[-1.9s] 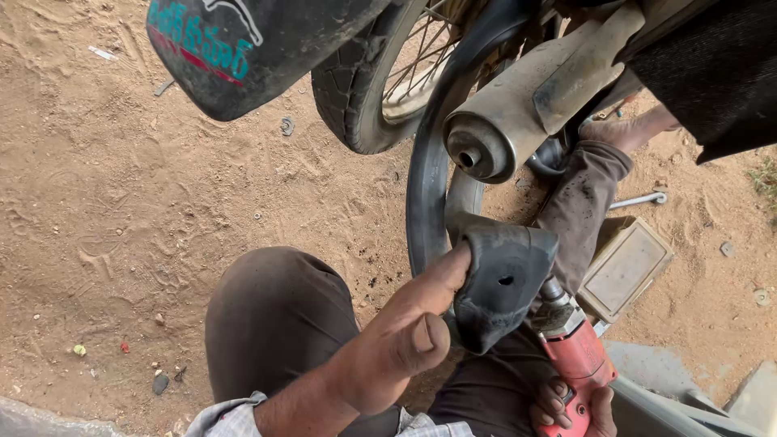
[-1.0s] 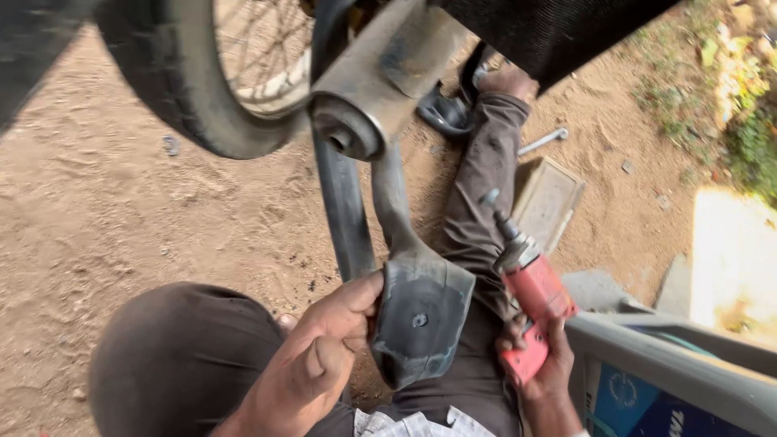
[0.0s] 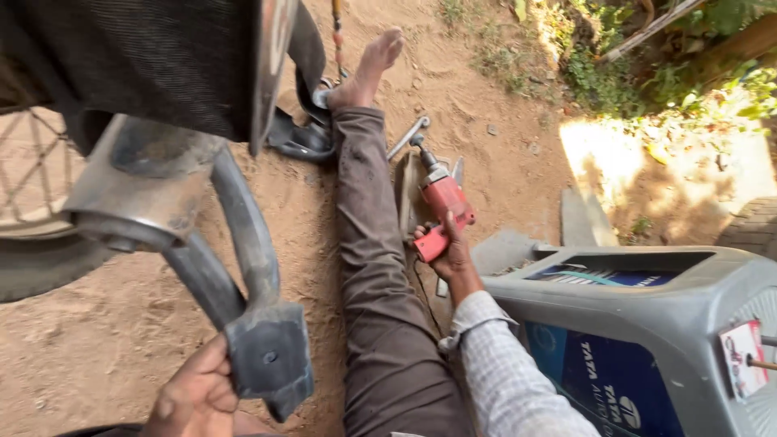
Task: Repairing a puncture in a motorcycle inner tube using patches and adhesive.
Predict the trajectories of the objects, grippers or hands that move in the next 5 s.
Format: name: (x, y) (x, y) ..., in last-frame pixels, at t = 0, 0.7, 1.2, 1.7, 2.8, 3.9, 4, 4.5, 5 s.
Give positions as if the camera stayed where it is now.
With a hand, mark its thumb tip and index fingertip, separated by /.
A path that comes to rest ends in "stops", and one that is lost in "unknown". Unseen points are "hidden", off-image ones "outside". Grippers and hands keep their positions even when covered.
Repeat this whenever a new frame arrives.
right hand: (451, 212)/(431, 221) (290, 351)/(273, 338) outside/(219, 388) (211, 409)/(226, 353) (277, 409)/(241, 354) (290, 275)/(250, 258) (249, 365)/(191, 370) (304, 263)/(250, 236) (239, 320)/(205, 294)

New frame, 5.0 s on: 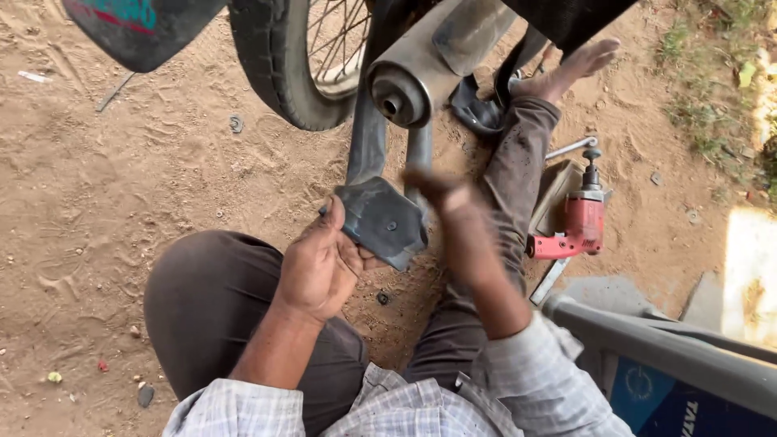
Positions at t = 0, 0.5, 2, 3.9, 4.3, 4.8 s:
black rubber inner tube: (384, 222) (365, 221) (395, 252) (428, 263) stops
left hand: (327, 201)/(374, 196) (315, 181)/(311, 154) (335, 248)/(337, 218) unknown
right hand: (464, 192)/(431, 168) (431, 286)/(427, 233) (459, 291)/(446, 262) outside outside (637, 336)/(631, 319)

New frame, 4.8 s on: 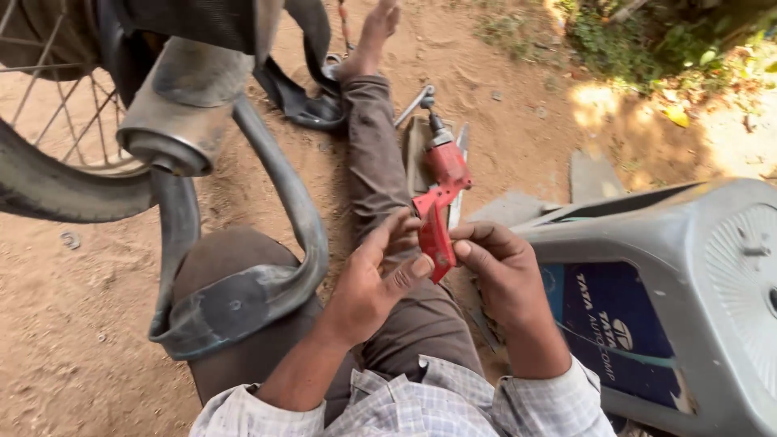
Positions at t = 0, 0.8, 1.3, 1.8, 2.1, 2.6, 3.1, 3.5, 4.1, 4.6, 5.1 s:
small red cardboard box: (437, 243) (401, 247) (413, 236) (393, 234) (397, 233) (388, 222) (371, 226) (358, 225) (337, 232) (350, 234) (378, 227)
round blue-backed valve patch with brass stem: hidden hidden hidden hidden hidden (391, 224) (379, 224) (383, 230) (375, 239) (370, 242) (334, 219)
left hand: (423, 266)/(408, 210) (384, 235)/(402, 233) (418, 287)/(380, 189) (397, 271)/(380, 202) (398, 270)/(380, 197) (363, 232)/(349, 191) (359, 225)/(352, 220) (367, 238)/(352, 236) (381, 265)/(361, 209) (379, 260)/(358, 214) (346, 241)/(345, 196)
right hand: (465, 245)/(455, 233) (431, 236)/(422, 230) (436, 225)/(416, 212) (455, 211)/(403, 219) (431, 221)/(407, 217) (437, 223)/(409, 213) (420, 239)/(400, 221) (423, 228)/(396, 218) (415, 234)/(389, 222) (435, 213)/(390, 213) (423, 220)/(405, 214)

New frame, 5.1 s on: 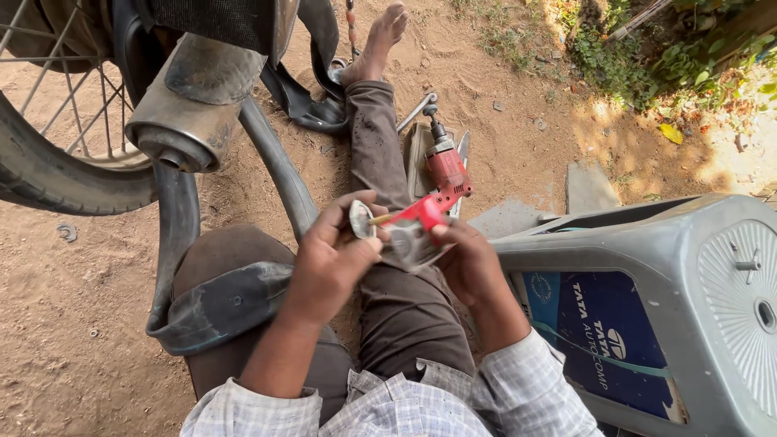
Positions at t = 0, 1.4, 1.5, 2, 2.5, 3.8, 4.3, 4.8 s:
small red cardboard box: (416, 231) hidden hidden hidden hidden (665, 183) stops
round blue-backed valve patch with brass stem: (364, 221) (376, 221) (386, 203) (292, 263) (336, 287) (340, 271) (357, 278) (341, 270)
left hand: (375, 243)/(376, 199) (333, 233)/(316, 208) (349, 276)/(334, 253) (305, 375)/(310, 346) (322, 292)/(335, 287) (327, 271)/(339, 269) (341, 286)/(350, 283) (330, 271)/(347, 268)
right hand: (446, 228)/(428, 221) (404, 223)/(403, 209) (402, 211)/(396, 203) (312, 267)/(306, 257) (372, 271)/(369, 258) (371, 294)/(353, 281) (377, 263)/(370, 274) (378, 293)/(345, 274)

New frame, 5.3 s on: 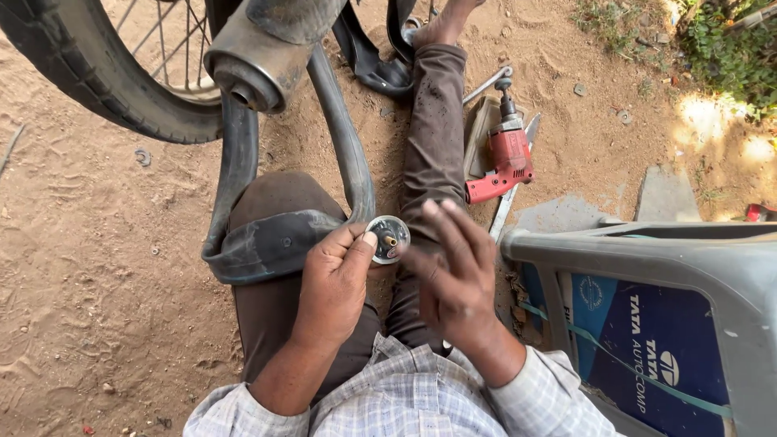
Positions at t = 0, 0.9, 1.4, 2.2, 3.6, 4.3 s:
round blue-backed valve patch with brass stem: (387, 239) (377, 237) (391, 243) (369, 278) (414, 237) (467, 192)
left hand: (373, 235)/(393, 236) (360, 232)/(381, 223) (373, 236)/(392, 229) (357, 251)/(357, 252) (405, 249)/(412, 258) (252, 304)/(236, 316)
right hand: (430, 260)/(402, 238) (441, 249)/(417, 221) (427, 257)/(404, 217) (403, 261)/(398, 263) (454, 231)/(444, 217) (483, 196)/(472, 188)

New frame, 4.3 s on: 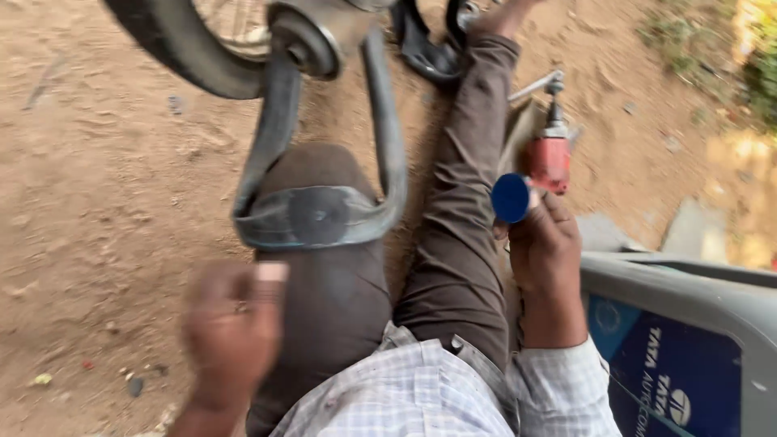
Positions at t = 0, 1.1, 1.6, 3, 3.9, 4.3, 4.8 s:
black rubber inner tube: (319, 216) (319, 216) (318, 204) (314, 210) (303, 219) (306, 216) (298, 208)
round blue-backed valve patch with brass stem: (511, 198) (386, 178) (415, 195) (355, 212) (343, 217) (335, 214) (304, 209)
left hand: (281, 274)/(264, 282) (295, 307)/(335, 303) (216, 191)/(284, 166) (253, 225)/(286, 226) (267, 246)/(289, 296) (270, 247)/(287, 296) (273, 232)/(300, 208)
right hand: (528, 205)/(517, 194) (402, 179)/(393, 177) (441, 199)/(428, 188) (366, 226)/(367, 204) (355, 225)/(352, 207) (348, 224)/(348, 207) (320, 220)/(323, 204)

